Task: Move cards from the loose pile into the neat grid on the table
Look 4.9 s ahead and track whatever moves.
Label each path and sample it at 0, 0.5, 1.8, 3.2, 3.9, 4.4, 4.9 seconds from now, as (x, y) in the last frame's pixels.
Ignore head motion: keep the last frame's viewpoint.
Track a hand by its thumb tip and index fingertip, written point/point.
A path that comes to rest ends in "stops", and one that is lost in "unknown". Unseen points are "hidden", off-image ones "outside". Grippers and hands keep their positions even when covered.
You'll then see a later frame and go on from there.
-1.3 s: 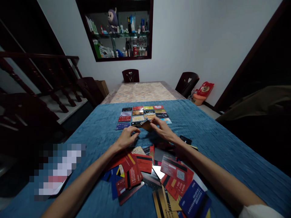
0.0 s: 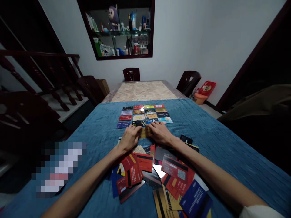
gold card: (143, 133) (144, 133) (140, 116) (139, 111) stops
left hand: (138, 133)/(143, 130) (137, 133)/(142, 128) (135, 120)/(137, 114) unknown
right hand: (150, 135)/(146, 127) (150, 135)/(146, 127) (147, 120)/(143, 113) (144, 113)/(142, 112) (144, 113)/(142, 110) (140, 125)/(136, 123) (137, 141)/(130, 137)

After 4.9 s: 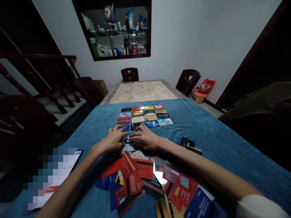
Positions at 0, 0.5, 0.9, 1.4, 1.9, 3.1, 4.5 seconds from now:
pale blue-white card: (128, 146) (130, 147) (137, 144) (141, 144) (139, 143) (142, 136) (145, 131)
left hand: (123, 142)/(128, 139) (128, 143)/(131, 140) (135, 142)/(137, 141) (140, 144)/(140, 142) (135, 147)/(139, 141) (133, 140)/(138, 141) (141, 134)/(143, 132)
right hand: (136, 145)/(129, 141) (137, 145)/(132, 145) (142, 147)/(138, 144) (144, 149)/(141, 141) (143, 149)/(141, 143) (151, 137)/(148, 137) (146, 131)/(145, 128)

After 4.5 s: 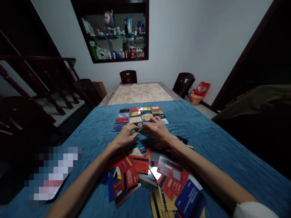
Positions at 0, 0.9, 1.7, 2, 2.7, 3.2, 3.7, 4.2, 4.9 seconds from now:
pale blue-white card: (142, 130) (142, 134) (140, 130) (140, 129) (138, 127) (132, 123) (124, 117) (122, 113) (123, 114)
left hand: (138, 133)/(140, 131) (135, 136)/(140, 135) (134, 131)/(137, 130) (134, 130)/(137, 128) (134, 132)/(137, 123) (127, 129)/(131, 121) (121, 122)/(124, 118) (119, 117)/(121, 114) (118, 118)/(122, 116)
right hand: (143, 130)/(142, 127) (148, 134)/(144, 130) (146, 132)/(142, 125) (147, 130)/(143, 124) (145, 132)/(142, 124) (138, 129)/(137, 122) (130, 122)/(130, 118) (127, 117)/(127, 114) (128, 117)/(128, 117)

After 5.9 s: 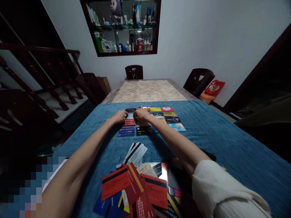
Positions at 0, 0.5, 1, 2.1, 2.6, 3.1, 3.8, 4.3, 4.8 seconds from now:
pile of assorted cards: (146, 190) (146, 190) (146, 190) (146, 190) (146, 190) (146, 190) (167, 195) (174, 191) (175, 191)
left hand: (122, 119)/(128, 116) (124, 115)/(127, 115) (133, 120)/(135, 121) (172, 150)/(175, 152) (190, 156)/(192, 158) (200, 162)/(198, 160) outside outside/(242, 207) (189, 195)/(195, 171)
right hand: (136, 117)/(135, 117) (141, 114)/(140, 114) (158, 119)/(156, 120) (206, 143)/(202, 145) (211, 148)/(208, 149) (211, 165)/(208, 162) (205, 156)/(203, 153) (206, 158)/(202, 155) (202, 169)/(191, 156)

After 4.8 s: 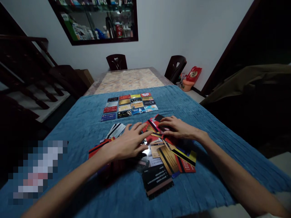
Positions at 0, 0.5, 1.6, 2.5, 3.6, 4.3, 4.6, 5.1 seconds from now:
black card with white text: hidden hidden (146, 140) (152, 139) (150, 131) (147, 128) stops
left hand: (148, 147)/(154, 133) (131, 158)/(135, 141) (135, 155)/(139, 138) (146, 142)/(151, 134) (144, 131)/(146, 132) (138, 130)/(147, 124) (138, 129)/(145, 125) (137, 129)/(144, 124)
right hand: (162, 132)/(157, 127) (154, 156)/(153, 148) (146, 140)/(146, 133) (152, 136)/(151, 131) (155, 131)/(152, 129) (155, 129)/(148, 125) (154, 129)/(148, 124) (153, 129)/(148, 121)

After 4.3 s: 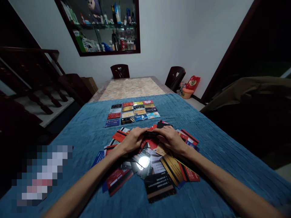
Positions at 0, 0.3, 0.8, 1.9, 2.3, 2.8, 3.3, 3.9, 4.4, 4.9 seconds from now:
black card with white text: (151, 134) (151, 134) (150, 132) (144, 125) (131, 117) (121, 108) (116, 104) (115, 106) stops
left hand: (142, 136)/(150, 130) (142, 135)/(148, 132) (140, 135)/(147, 130) (135, 130)/(141, 119) (123, 123)/(128, 113) (115, 112)/(118, 106) (112, 108)/(114, 104) (111, 109)/(114, 108) (112, 110)/(115, 108) (111, 110)/(113, 110)
right hand: (158, 136)/(152, 132) (157, 135)/(152, 131) (156, 135)/(151, 128) (150, 128)/(146, 120) (137, 121)/(133, 112) (127, 111)/(124, 104) (122, 106)/(119, 101) (121, 108)/(119, 106) stops

